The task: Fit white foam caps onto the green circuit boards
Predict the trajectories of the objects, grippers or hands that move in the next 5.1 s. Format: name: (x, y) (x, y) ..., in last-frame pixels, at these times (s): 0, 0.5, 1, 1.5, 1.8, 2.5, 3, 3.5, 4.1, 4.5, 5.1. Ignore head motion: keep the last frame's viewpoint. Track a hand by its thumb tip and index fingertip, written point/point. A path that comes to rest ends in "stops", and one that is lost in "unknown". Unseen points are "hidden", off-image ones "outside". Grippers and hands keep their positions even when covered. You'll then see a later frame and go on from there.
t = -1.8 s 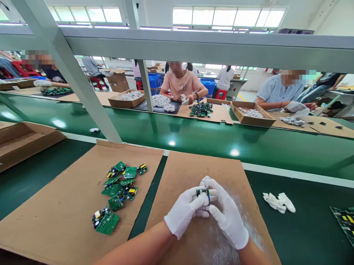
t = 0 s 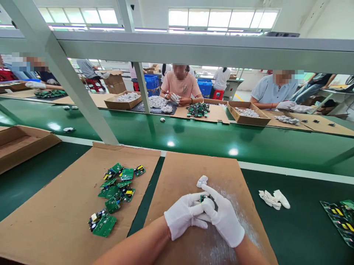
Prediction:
green circuit board: (207, 201) (201, 197) (203, 197) (201, 194) (203, 194) (192, 184) (189, 150) (179, 147) (161, 147) stops
green circuit board: (139, 170) (139, 170) (139, 170) (139, 170) (139, 170) (139, 170) (139, 170) (139, 170) (135, 172) (172, 175) (195, 196)
white foam cap: (204, 179) (204, 179) (204, 179) (204, 179) (204, 179) (204, 179) (207, 184) (206, 187) (214, 192) (221, 197) (204, 188)
left hand: (209, 205)/(214, 201) (207, 199)/(210, 201) (206, 197)/(212, 199) (208, 199)/(209, 201) (203, 194)/(207, 201) (197, 187)/(196, 185) (193, 150)/(191, 149) (179, 147)/(176, 143) (140, 178)/(143, 168) (178, 175)/(178, 165) (195, 186)/(199, 188)
right hand: (203, 201)/(201, 184) (203, 196)/(197, 189) (203, 197)/(199, 184) (205, 195)/(198, 185) (204, 198)/(198, 184) (213, 188)/(211, 175) (207, 189)/(205, 184) (206, 193)/(204, 191) (206, 195)/(205, 197) (226, 187)/(225, 209) (211, 195)/(210, 197)

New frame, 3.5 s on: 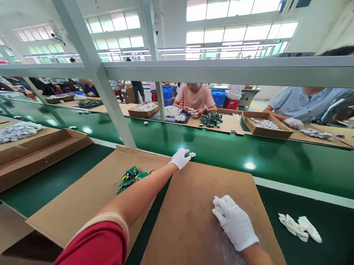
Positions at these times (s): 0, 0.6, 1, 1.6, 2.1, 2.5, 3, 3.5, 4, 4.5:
green circuit board: (192, 155) (177, 155) stops
green circuit board: (150, 173) (150, 175) (185, 182) (206, 206) (208, 203) (209, 203) (207, 200) (207, 199) (207, 203) (206, 203)
white foam cap: (217, 200) (226, 207) (233, 214) (216, 200) (215, 200) (215, 199) (215, 199) (215, 200) hidden hidden
left hand: (191, 156)/(189, 151) (154, 181)/(156, 172) (189, 183)/(190, 173) (206, 197)/(210, 200) (209, 202)/(213, 202) (210, 203)/(215, 200) (210, 204)/(214, 199) (214, 207)/(215, 197) (213, 209)/(217, 199) (216, 207)/(217, 207)
right hand: (217, 207)/(215, 204) (217, 208)/(216, 210) (239, 202)/(237, 226) (223, 208)/(221, 210) (225, 206)/(219, 205) (221, 210)/(218, 209) (222, 209)/(218, 198) (218, 212)/(217, 205) (216, 212)/(211, 203) (213, 213)/(208, 205)

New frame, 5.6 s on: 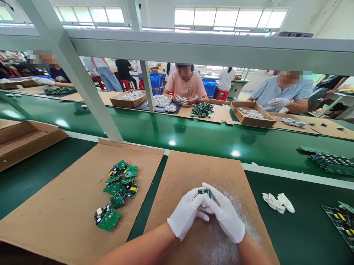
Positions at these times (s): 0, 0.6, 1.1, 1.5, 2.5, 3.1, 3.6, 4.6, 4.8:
green circuit board: (205, 193) (208, 194) (211, 203) (211, 202) (209, 195) (211, 194) (213, 195) (212, 186) (214, 183)
left hand: (206, 195)/(211, 195) (210, 197)/(213, 200) (204, 196)/(212, 195) (207, 198)/(213, 201) (207, 193)/(213, 198) (212, 203)/(214, 200) (213, 203)/(215, 206) (195, 178)/(198, 180) (194, 173)/(196, 173)
right hand: (206, 199)/(203, 185) (211, 195)/(204, 186) (210, 196)/(205, 185) (212, 195)/(204, 186) (210, 194)/(204, 186) (209, 194)/(203, 187) (211, 193)/(203, 188) (218, 189)/(216, 177) (212, 194)/(204, 181)

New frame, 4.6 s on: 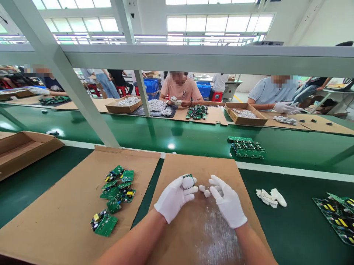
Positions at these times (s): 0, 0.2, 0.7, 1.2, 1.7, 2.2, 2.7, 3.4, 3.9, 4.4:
green circuit board: (188, 180) (190, 177) (186, 145) (148, 144) stops
green circuit board: (128, 176) (128, 176) (128, 176) (125, 178) (123, 180) (156, 171) (192, 185) (195, 191) stops
left hand: (188, 178)/(192, 181) (187, 173)/(190, 173) (190, 144)/(187, 144) (153, 168)/(157, 161) (131, 183)/(131, 176) (158, 166)/(166, 170) (190, 183)/(192, 185) (197, 194)/(199, 186) (201, 197)/(196, 183) (201, 195)/(203, 187)
right hand: (211, 188)/(210, 177) (207, 193)/(199, 182) (204, 192)/(201, 192) (205, 191)/(204, 199) (201, 195)/(198, 192) (202, 201)/(198, 199) (211, 190)/(207, 190) (214, 192)/(208, 186) (206, 198)/(202, 191) (203, 199)/(198, 191)

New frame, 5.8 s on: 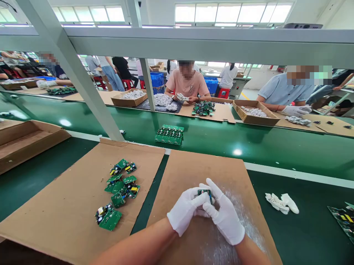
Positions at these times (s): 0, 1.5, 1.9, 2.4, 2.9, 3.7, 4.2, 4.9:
left hand: (207, 193)/(212, 198) (206, 196)/(214, 196) (207, 197)/(212, 199) (210, 199)/(215, 199) (210, 194)/(214, 200) (215, 203)/(217, 200) (210, 201)/(210, 190) (207, 195)/(210, 193)
right hand: (205, 201)/(207, 180) (214, 195)/(207, 184) (215, 196)/(208, 184) (216, 196)/(208, 181) (209, 199)/(204, 186) (213, 194)/(203, 188) (209, 200)/(206, 191) (208, 196)/(205, 182)

